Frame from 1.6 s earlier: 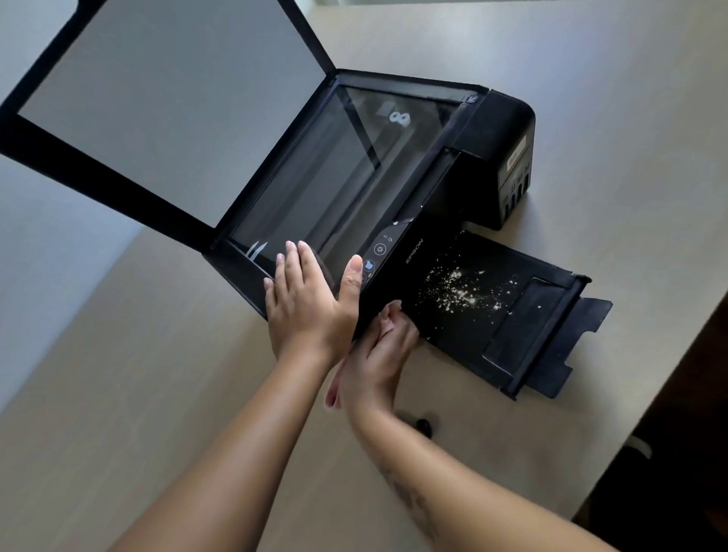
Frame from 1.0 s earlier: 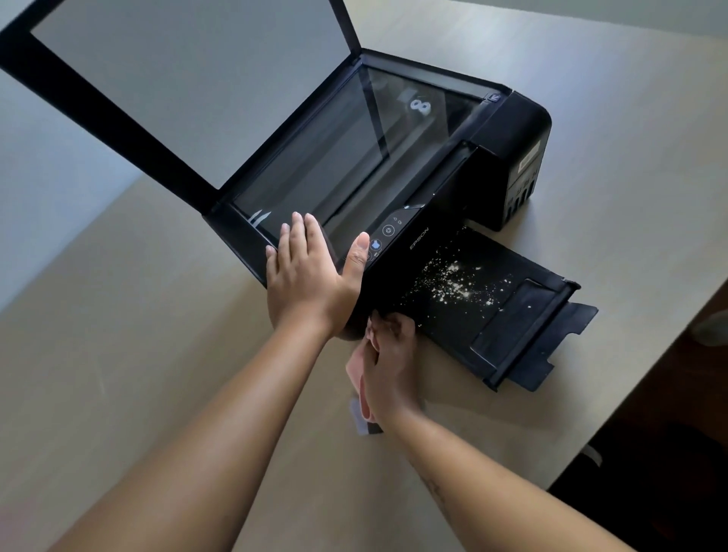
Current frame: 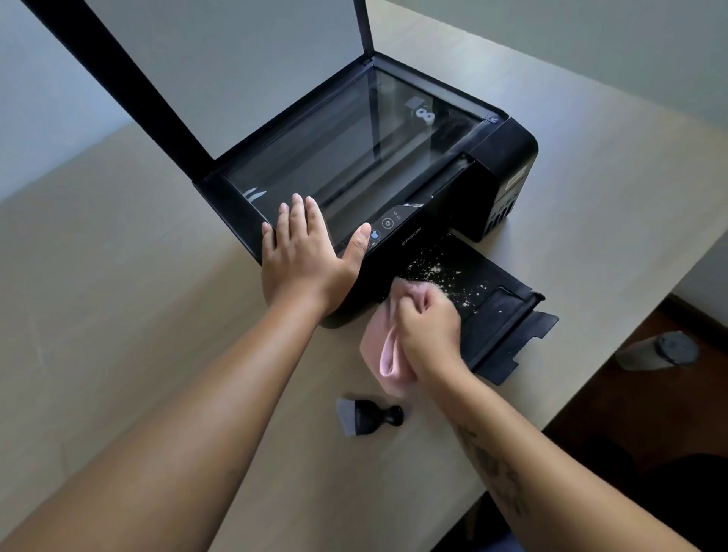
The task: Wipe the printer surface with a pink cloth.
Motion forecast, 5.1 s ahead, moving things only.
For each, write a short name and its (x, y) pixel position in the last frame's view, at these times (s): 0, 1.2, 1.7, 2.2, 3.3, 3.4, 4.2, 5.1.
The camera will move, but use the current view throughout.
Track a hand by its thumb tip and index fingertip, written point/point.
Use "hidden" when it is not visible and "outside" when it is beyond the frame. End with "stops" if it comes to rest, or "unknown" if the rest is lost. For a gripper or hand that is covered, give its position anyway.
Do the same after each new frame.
pink cloth: (386, 339) (491, 188) (504, 175) (474, 216) (519, 183) (496, 210) (493, 227) (491, 222)
right hand: (408, 299)/(405, 309) (494, 193)/(474, 158) (513, 129)/(498, 121) (483, 214)/(468, 203) (529, 156)/(523, 130) (512, 146)/(523, 118) (537, 170)/(515, 178) (514, 235)/(494, 227)

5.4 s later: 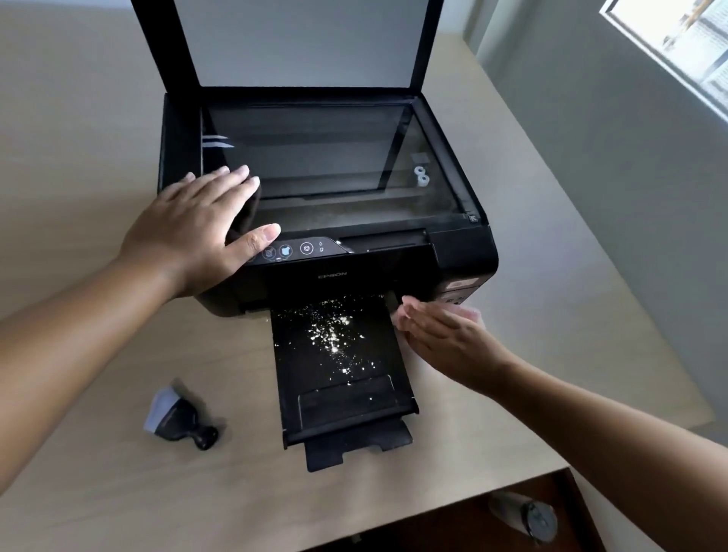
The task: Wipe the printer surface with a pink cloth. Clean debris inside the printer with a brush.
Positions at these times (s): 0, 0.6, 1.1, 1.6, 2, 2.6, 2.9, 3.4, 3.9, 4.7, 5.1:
pink cloth: (419, 312) (180, 346) (173, 378) stops
small black brush with pale bristles: (179, 418) (179, 418) (179, 418) (260, 372) (348, 306) (335, 313) (378, 304) (344, 309) (342, 314) (285, 364) (285, 368)
left hand: (272, 225)/(253, 173) (74, 370)/(60, 319) (68, 482)/(53, 421) (146, 304)/(137, 252) (247, 206)/(232, 159) (247, 205)/(235, 163) stops
right hand: (426, 339)/(414, 322) (187, 378)/(167, 346) (166, 453)/(192, 387) (268, 387)/(274, 376) (349, 306)/(355, 300) (321, 339)/(325, 334) (382, 300)/(384, 301) (336, 314)/(345, 319) (338, 314)/(349, 324) (273, 366)/(289, 373) (271, 371)/(290, 377)

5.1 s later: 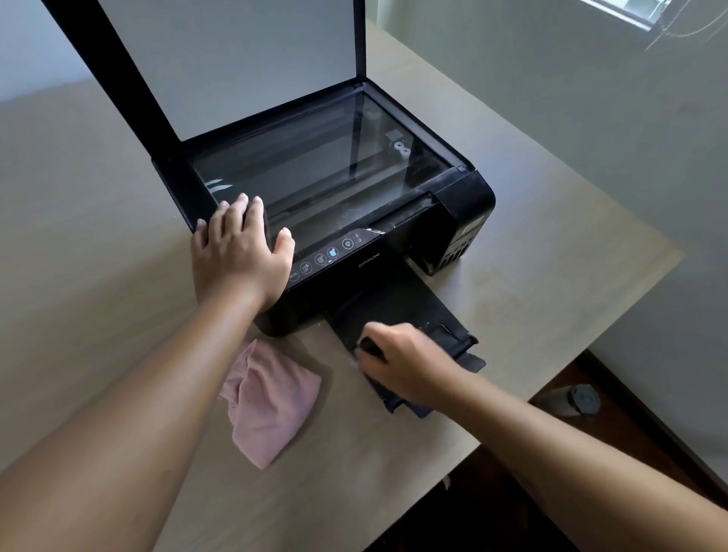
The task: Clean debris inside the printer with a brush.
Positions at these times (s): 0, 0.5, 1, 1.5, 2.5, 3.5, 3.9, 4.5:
small black brush with pale bristles: (370, 347) (394, 352) (429, 343) (449, 337) (436, 324) (411, 270) (435, 270) (407, 274)
right hand: (360, 354)/(374, 354) (394, 342)/(399, 346) (431, 352)/(435, 352) (466, 348)/(446, 336) (439, 320)/(435, 319) (413, 272)/(420, 277) (432, 264)/(434, 265) (416, 287)/(414, 277)

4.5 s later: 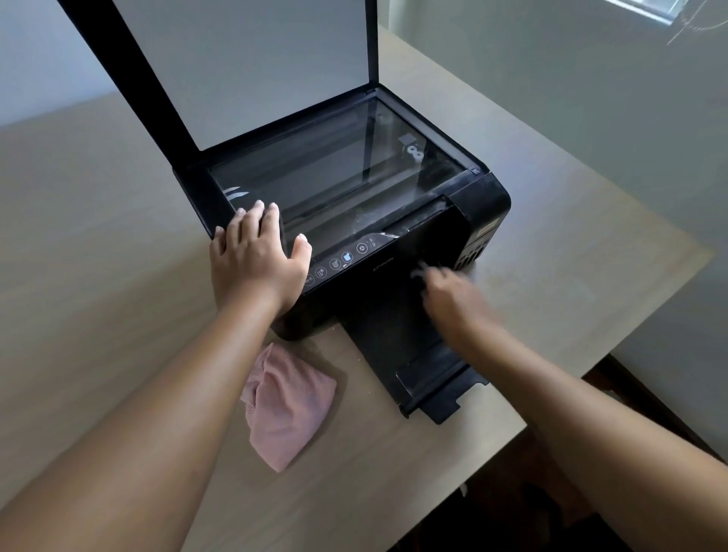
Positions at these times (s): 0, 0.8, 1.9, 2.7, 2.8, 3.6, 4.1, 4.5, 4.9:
small black brush with pale bristles: (421, 277) (427, 300) (431, 382) (448, 376) (405, 398) (410, 375) (445, 345) (495, 350) (519, 371)
right hand: (430, 290)/(429, 279) (427, 296)/(432, 300) (435, 386)/(446, 392) (440, 375)/(462, 383) (422, 379)/(431, 389) (416, 366)/(424, 372) (443, 345)/(452, 362) (508, 339)/(515, 364) (537, 359)/(534, 378)

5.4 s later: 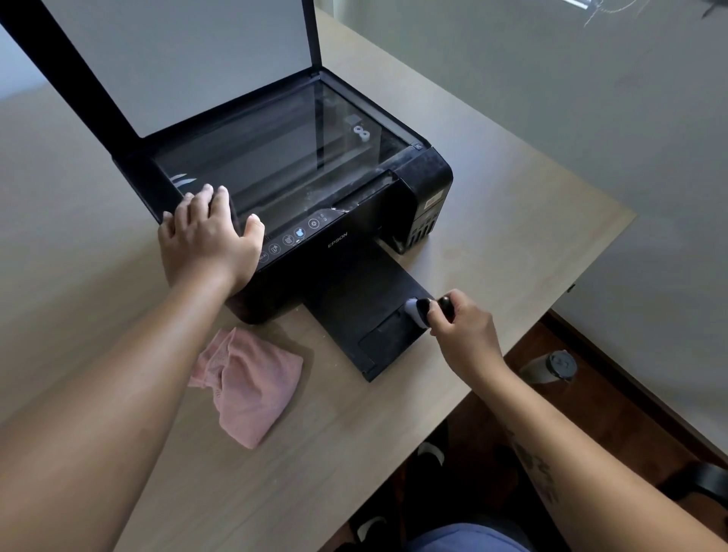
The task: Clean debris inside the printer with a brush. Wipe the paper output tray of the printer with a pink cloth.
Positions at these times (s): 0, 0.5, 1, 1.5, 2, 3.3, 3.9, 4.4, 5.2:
pink cloth: (250, 384) (250, 384) (250, 384) (250, 384) (250, 384) (250, 384) (250, 384) (270, 410) (336, 316)
small black brush with pale bristles: (424, 311) (424, 293) (387, 311) (426, 322) (413, 316) (150, 362) (240, 372) stops
left hand: (252, 216)/(218, 187) (252, 215)/(217, 186) (252, 215)/(218, 187) (253, 216)/(218, 186) (252, 215)/(218, 187) (174, 489)/(139, 470) (172, 481)/(133, 461) (215, 428)/(183, 400) (243, 396)/(244, 364)
right hand: (431, 299)/(437, 318) (429, 284)/(431, 289) (373, 298)/(378, 290) (405, 304)/(422, 306) (409, 305)/(424, 309) (182, 359)/(175, 354) (230, 391)/(213, 345) (289, 437)/(267, 402) (348, 313)/(331, 288)

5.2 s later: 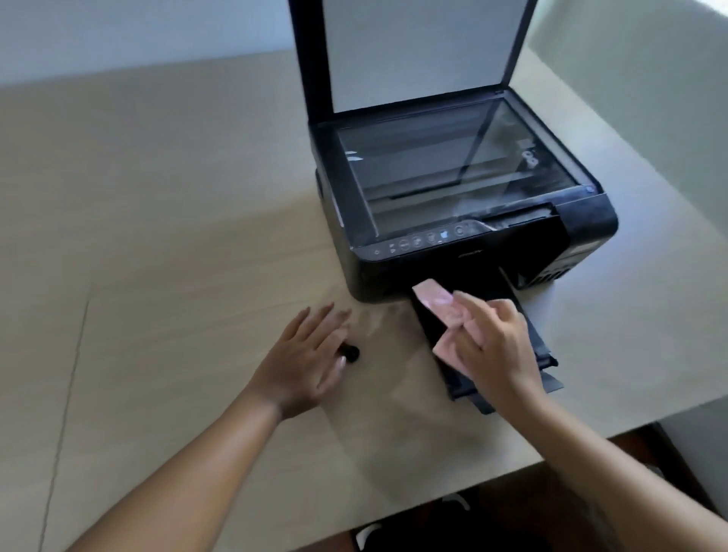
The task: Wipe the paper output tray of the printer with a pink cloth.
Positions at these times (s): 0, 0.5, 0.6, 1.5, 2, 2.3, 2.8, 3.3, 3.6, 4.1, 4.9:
pink cloth: (449, 323) (474, 293) (464, 286) (450, 293) (431, 298) (471, 315) (473, 319) (482, 334) (482, 356) (487, 355) (505, 375)
left hand: (340, 359)/(347, 331) (424, 217)/(414, 189) (423, 217)/(416, 188) (422, 210)/(417, 187) (418, 211)/(412, 185) (418, 212)/(411, 184) stops
right hand: (464, 325)/(454, 296) (477, 308)/(473, 291) (448, 297)/(448, 279) (452, 320)/(444, 285) (450, 326)/(438, 294) (492, 323)/(487, 309) (483, 330)/(474, 330) (496, 349)/(483, 348) (497, 382)/(476, 377) (477, 373)/(461, 364) (517, 403)/(495, 372)

